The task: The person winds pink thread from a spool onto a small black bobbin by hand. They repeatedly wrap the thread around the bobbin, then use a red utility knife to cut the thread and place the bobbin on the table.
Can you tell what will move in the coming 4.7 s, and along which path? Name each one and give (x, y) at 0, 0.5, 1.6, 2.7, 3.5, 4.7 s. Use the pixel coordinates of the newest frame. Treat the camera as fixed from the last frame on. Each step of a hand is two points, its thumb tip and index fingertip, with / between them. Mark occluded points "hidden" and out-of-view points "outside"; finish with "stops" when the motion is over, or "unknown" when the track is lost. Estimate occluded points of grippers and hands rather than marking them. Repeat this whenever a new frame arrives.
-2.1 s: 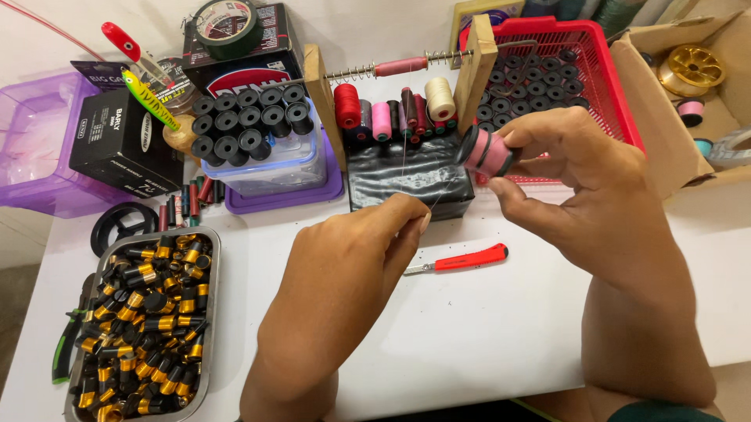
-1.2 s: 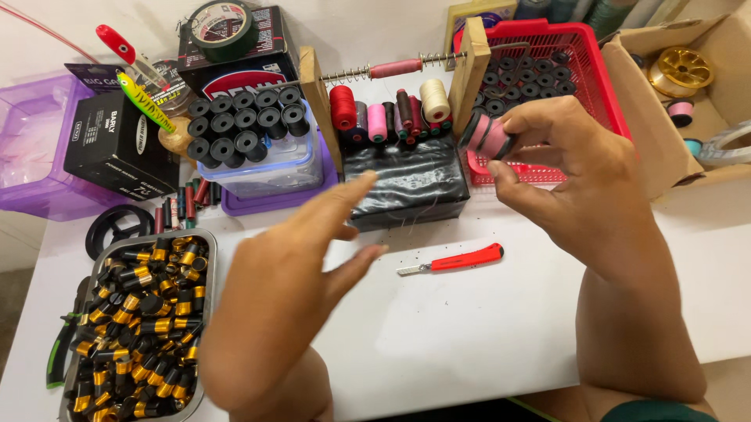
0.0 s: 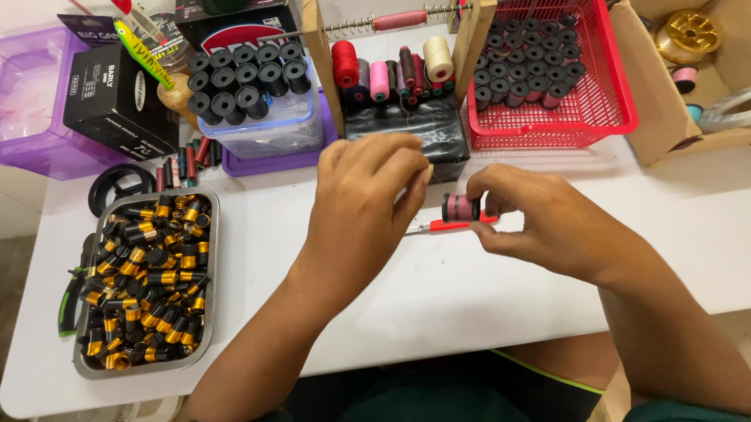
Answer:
small black bobbin with pink thread: (461, 207) (480, 170) (462, 193) (477, 180) (472, 185) (461, 298)
left hand: (425, 171)/(425, 172) (429, 223)/(431, 222) (408, 219)/(405, 222) (418, 256)/(416, 265) (416, 270)/(417, 273) (401, 194)/(403, 193)
right hand: (479, 233)/(474, 207) (493, 200)/(499, 161) (479, 221)/(476, 198) (493, 211)/(496, 168) (484, 216)/(488, 174) (487, 317)/(470, 298)

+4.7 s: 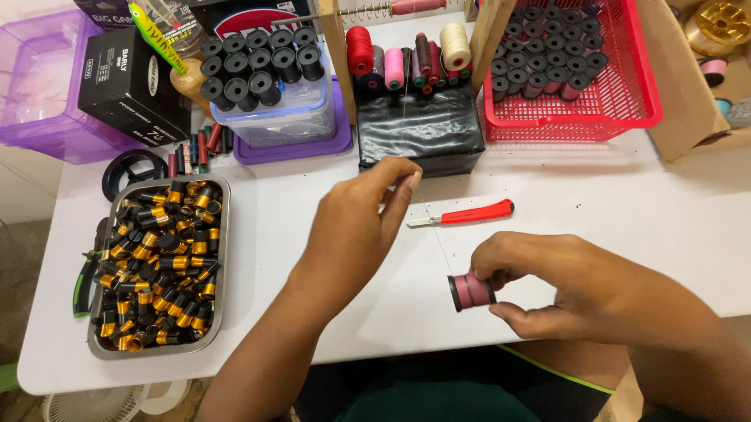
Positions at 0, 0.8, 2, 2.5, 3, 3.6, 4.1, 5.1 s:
small black bobbin with pink thread: (472, 291) (478, 249) (467, 209) (475, 223) (464, 190) (461, 268) (473, 173) (472, 220)
left hand: (413, 184)/(414, 182) (420, 208)/(423, 214) (402, 219)/(405, 216) (420, 227)/(424, 228) (405, 255)/(412, 246) (401, 182)/(407, 181) (407, 255)/(411, 250) (413, 204)/(437, 157)
right hand: (497, 311)/(481, 291) (500, 276)/(492, 231) (481, 236)/(478, 211) (495, 255)/(497, 208) (475, 217)/(477, 188) (488, 292)/(473, 268) (481, 201)/(485, 169) (493, 244)/(484, 207)

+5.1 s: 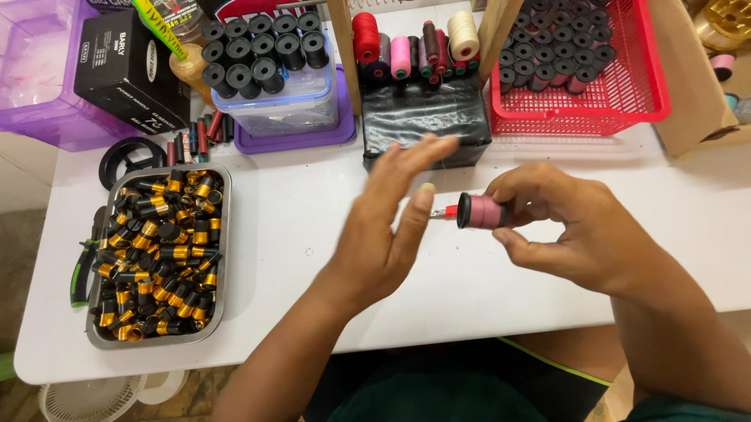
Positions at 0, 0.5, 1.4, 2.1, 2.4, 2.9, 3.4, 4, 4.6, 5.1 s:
small black bobbin with pink thread: (481, 211) (508, 169) (493, 182) (491, 194) (490, 206) (463, 222) (444, 247) (436, 258) (436, 247) (427, 249)
left hand: (426, 192)/(450, 145) (462, 219)/(468, 225) (452, 229)/(452, 213) (449, 224)/(449, 230) (450, 237)/(451, 242) (422, 252)/(433, 258) (412, 250)/(423, 248) (413, 241)/(425, 242) (428, 244)/(443, 249) (386, 250)/(400, 237)
right hand: (502, 236)/(495, 198) (522, 195)/(531, 158) (501, 211)/(509, 178) (495, 221)/(504, 193) (506, 223)/(508, 201) (464, 241)/(460, 201) (445, 257)/(458, 244) (450, 265)/(458, 258) (450, 255)/(455, 249) (439, 257)/(444, 252)

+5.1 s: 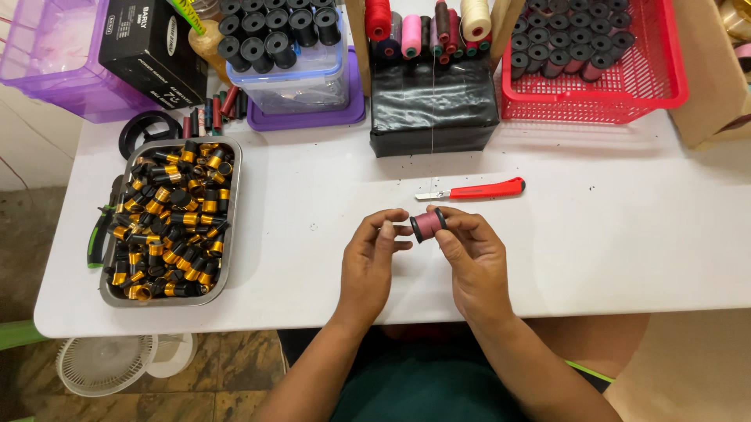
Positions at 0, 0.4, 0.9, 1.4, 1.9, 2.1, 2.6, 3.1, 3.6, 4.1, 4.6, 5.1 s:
small black bobbin with pink thread: (428, 224) (420, 222) (423, 229) (431, 237) (420, 246) (418, 255) (416, 268) (438, 270) (480, 253) (413, 254) (383, 205) (421, 174)
red utility knife: (473, 191) (473, 191) (473, 191) (473, 191) (473, 191) (473, 191) (461, 222) (483, 274) (570, 245) (628, 186) (566, 166) (551, 161)
left hand: (388, 223)/(402, 213) (421, 234)/(414, 206) (421, 236)/(418, 218) (426, 240)/(426, 233) (414, 250)/(416, 240) (409, 258)/(415, 246) (419, 277)/(411, 264) (439, 279)/(432, 255) (478, 253)/(482, 238) (417, 254)/(406, 247) (387, 219)/(378, 195) (423, 187)/(419, 166)
right hand: (439, 232)/(445, 228) (458, 216)/(461, 192) (396, 180)/(442, 194) (408, 131)/(448, 169) (414, 166)/(433, 128) (485, 171)/(492, 144) (479, 229)/(475, 218) (505, 253)/(505, 250) (552, 238)/(555, 223) (629, 205)/(633, 188) (579, 177)/(579, 168) (564, 176)/(566, 165)

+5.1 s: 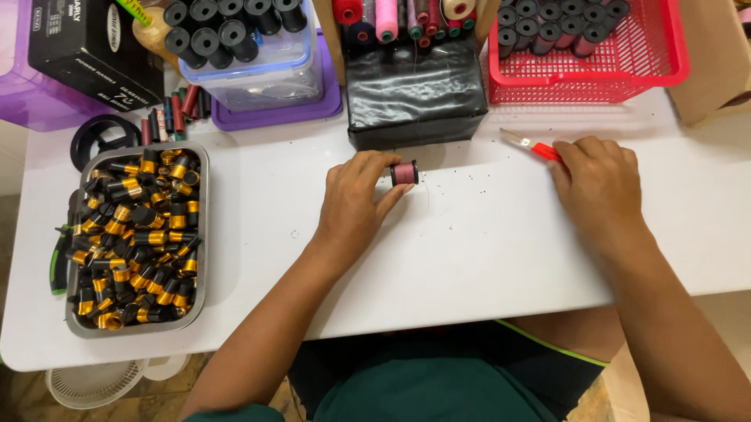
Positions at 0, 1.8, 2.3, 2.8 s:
red utility knife: (542, 150) (533, 169) stops
left hand: (407, 187)/(401, 165) (206, 155)/(167, 104) unknown
right hand: (556, 162)/(558, 150) (635, 55)/(653, 16) unknown

